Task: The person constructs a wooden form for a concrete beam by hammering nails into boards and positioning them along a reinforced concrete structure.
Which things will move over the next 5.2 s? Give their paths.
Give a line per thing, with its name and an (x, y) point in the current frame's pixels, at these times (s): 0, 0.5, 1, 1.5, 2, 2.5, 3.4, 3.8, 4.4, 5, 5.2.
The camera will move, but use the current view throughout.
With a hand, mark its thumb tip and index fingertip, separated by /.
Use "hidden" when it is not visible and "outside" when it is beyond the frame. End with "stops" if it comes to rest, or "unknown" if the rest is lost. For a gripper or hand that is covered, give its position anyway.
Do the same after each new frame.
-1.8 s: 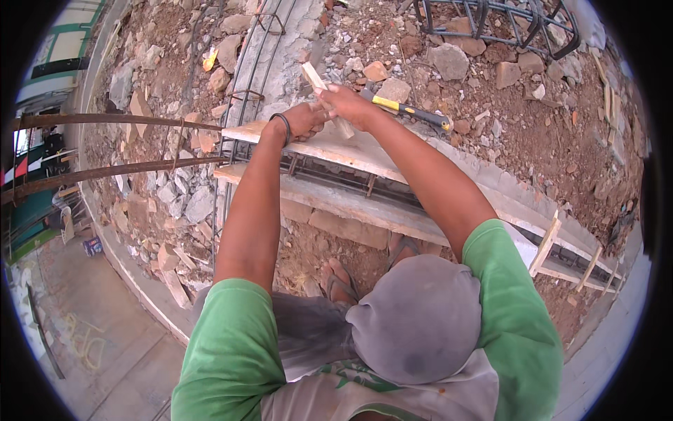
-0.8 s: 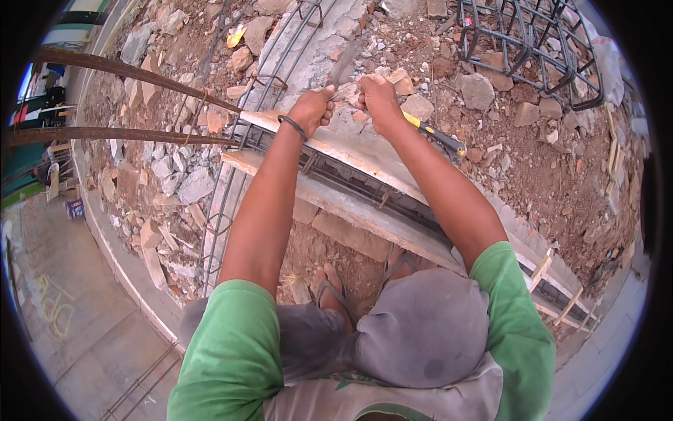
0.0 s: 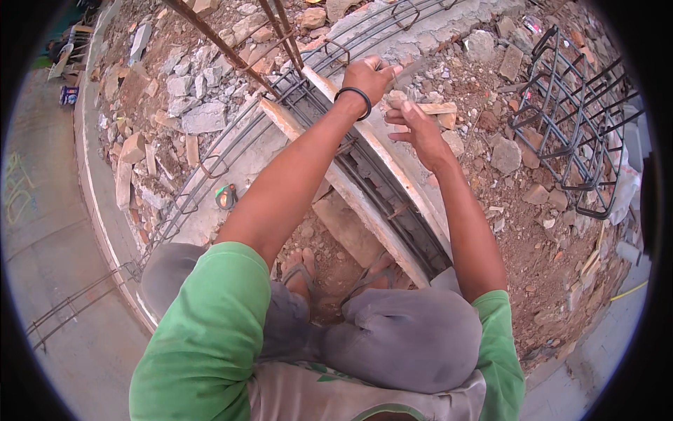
claw hammer with yellow and black handle: (450, 164) (450, 164) (450, 164) (450, 164) (450, 164) (446, 159) (410, 144) (403, 144) (409, 142) (404, 138) (412, 135)
handful of metal nails: (377, 66) (353, 52) (380, 109) (374, 106) (370, 103) stops
left hand: (400, 71)/(386, 76) (370, 61)/(357, 62) (375, 128)/(376, 122) (365, 122)/(367, 113) (362, 121)/(364, 113) (357, 122)/(359, 115) (360, 126)/(362, 120) (360, 127)/(363, 118) (360, 121)/(357, 116) (366, 120)/(365, 113) (362, 121)/(364, 116)
right hand: (400, 109)/(394, 105) (399, 181)/(386, 162) (385, 183)/(374, 150) (383, 186)/(377, 150) (383, 185)/(379, 149) (425, 147)/(427, 143) (411, 152)/(418, 150) (404, 150)/(411, 148) (406, 150)/(413, 149) (400, 147)/(406, 142) (405, 141)/(410, 138)

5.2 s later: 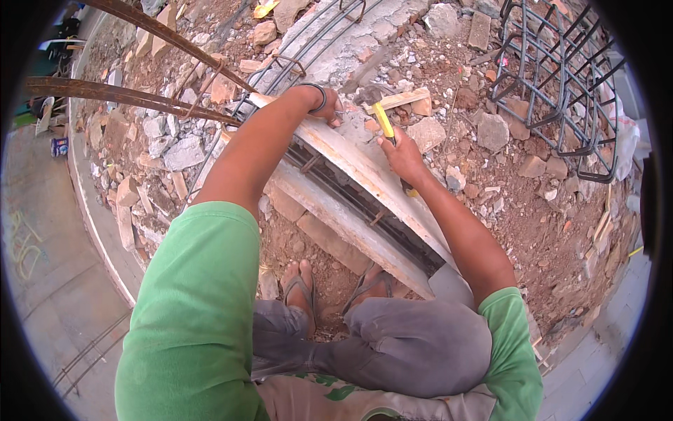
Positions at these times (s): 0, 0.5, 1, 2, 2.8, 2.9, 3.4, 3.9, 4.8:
claw hammer with yellow and black handle: (388, 131) (387, 134) (382, 133) (392, 128) (388, 82) (383, 82) (399, 125) (395, 145) (388, 146)
handful of metal nails: (337, 111) (338, 111) (335, 113) hidden (360, 95) (362, 106) (326, 111) (290, 118) hidden
left hand: (334, 127)/(336, 121) (334, 125)/(334, 127) (331, 129)/(331, 124) (331, 125)/(333, 123) (367, 105)/(357, 104) (372, 118)/(364, 111) (278, 86)/(277, 85) (289, 130)/(299, 110) (289, 126)/(303, 123)
right hand: (379, 140)/(385, 135) (378, 143)/(387, 141) (373, 141)/(380, 137) (380, 139)/(388, 139) (368, 87)/(370, 91) (365, 93)/(366, 96) (392, 125)/(393, 121) (385, 150)/(390, 151) (377, 150)/(384, 152)

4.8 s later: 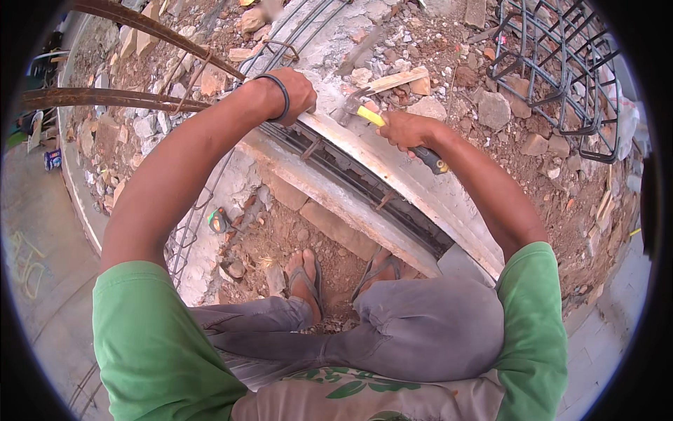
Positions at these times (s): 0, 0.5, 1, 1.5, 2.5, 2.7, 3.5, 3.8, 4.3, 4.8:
claw hammer with yellow and black handle: (389, 128) (384, 135) (384, 129) (375, 125) (399, 110) stops
left hand: (286, 113)/(300, 108) (282, 117)/(310, 116) (284, 115)/(313, 112) (283, 115)/(310, 113) (283, 116)/(300, 107) (283, 116)/(298, 105) (315, 82)/(305, 75) (327, 106)/(309, 102) (346, 102)/(343, 96) (338, 120)/(337, 114)
right hand: (379, 132)/(385, 134) (382, 141)/(388, 140) (377, 132)/(381, 136) (375, 129)/(384, 126) (344, 124)/(346, 124) (344, 122)/(346, 123) (342, 125)/(337, 127) (343, 125)/(332, 126) (354, 130)/(342, 126) (363, 143)/(345, 133)

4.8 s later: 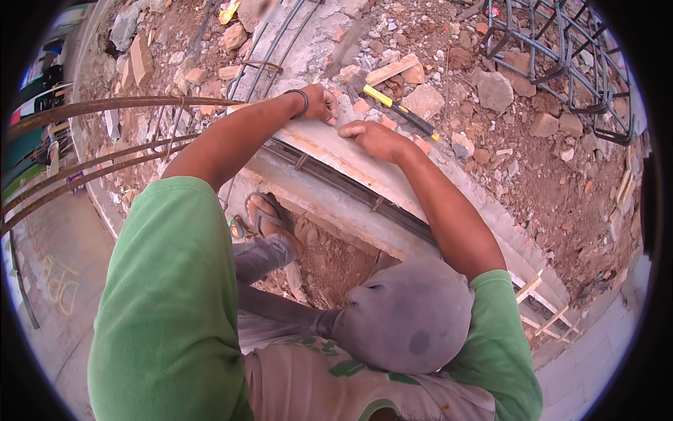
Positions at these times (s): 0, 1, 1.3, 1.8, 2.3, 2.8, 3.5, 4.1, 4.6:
claw hammer with yellow and black handle: (395, 106) (395, 105) (395, 104) (386, 124) (390, 123) (389, 119) (390, 120) (386, 138) (400, 122)
handful of metal nails: (329, 105) (330, 103) (326, 106) (329, 105) (330, 103) (330, 101) (311, 95) hidden hidden
left hand: (333, 121)/(331, 116) (333, 117)/(331, 112) (331, 122)/(330, 116) (332, 124)/(328, 117) (335, 124)/(330, 117) (333, 125)/(331, 115) (318, 116)/(315, 106) (289, 130)/(292, 127) (284, 131)/(287, 129)
right hand: (360, 142)/(341, 134) (394, 111)/(398, 100) (392, 112)/(398, 112) (386, 136)/(391, 120) (385, 138)/(390, 123) (383, 133)/(391, 126) (391, 134)/(398, 126) (384, 149)/(395, 154) (400, 133)/(406, 123)

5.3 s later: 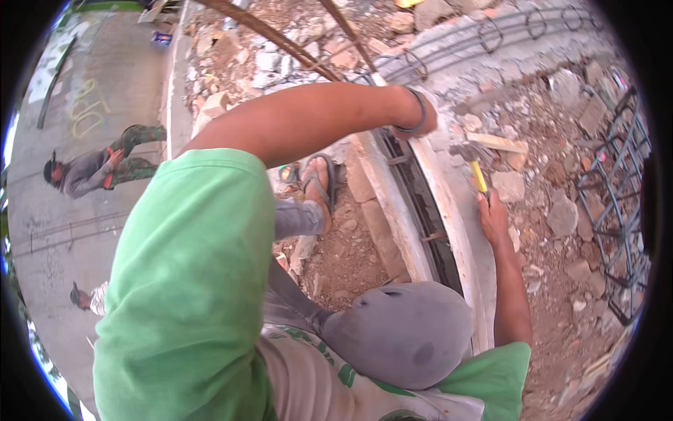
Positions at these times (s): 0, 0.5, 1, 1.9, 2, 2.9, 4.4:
claw hammer with yellow and black handle: (482, 183) (478, 198) (485, 188) (474, 186) (471, 187) (484, 184) (474, 179)
right hand: (482, 196)/(484, 196) (476, 211)/(478, 217) (480, 202)/(483, 204) (466, 197)/(470, 189) (468, 199)/(478, 186) (472, 197)/(484, 184) (473, 193)/(482, 184)

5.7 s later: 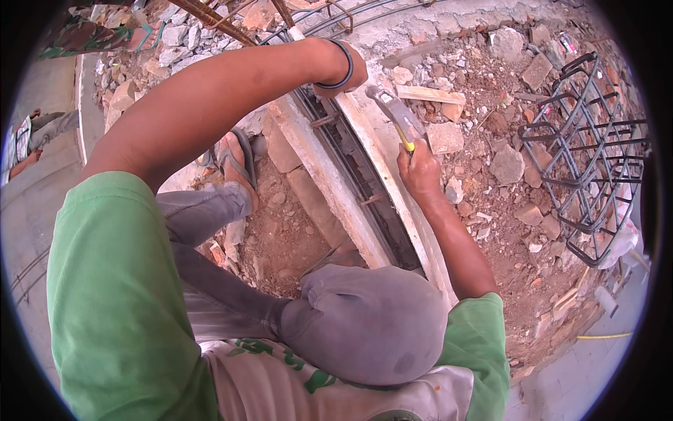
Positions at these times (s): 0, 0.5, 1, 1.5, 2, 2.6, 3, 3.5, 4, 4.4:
claw hammer with yellow and black handle: (407, 142) (406, 138) (408, 128) (456, 153) (463, 149) (480, 344) (446, 317) (468, 236) (477, 174) (461, 193)
handful of metal nails: hidden hidden hidden (276, 22) hidden (331, 189) (319, 185) (308, 181) (301, 179) (258, 237)
left hand: (323, 83)/(330, 85) (322, 82)/(328, 84) (322, 81)/(331, 84) (304, 40)/(274, 28) unknown
right hand: (402, 145)/(413, 138) (403, 147)/(413, 142) (409, 145)/(417, 139) (448, 165)/(450, 170) (462, 175)/(467, 178) (442, 344)/(441, 346) (402, 328)/(406, 325) (432, 282)/(455, 264) (472, 197)/(478, 192) (459, 145)/(463, 133)

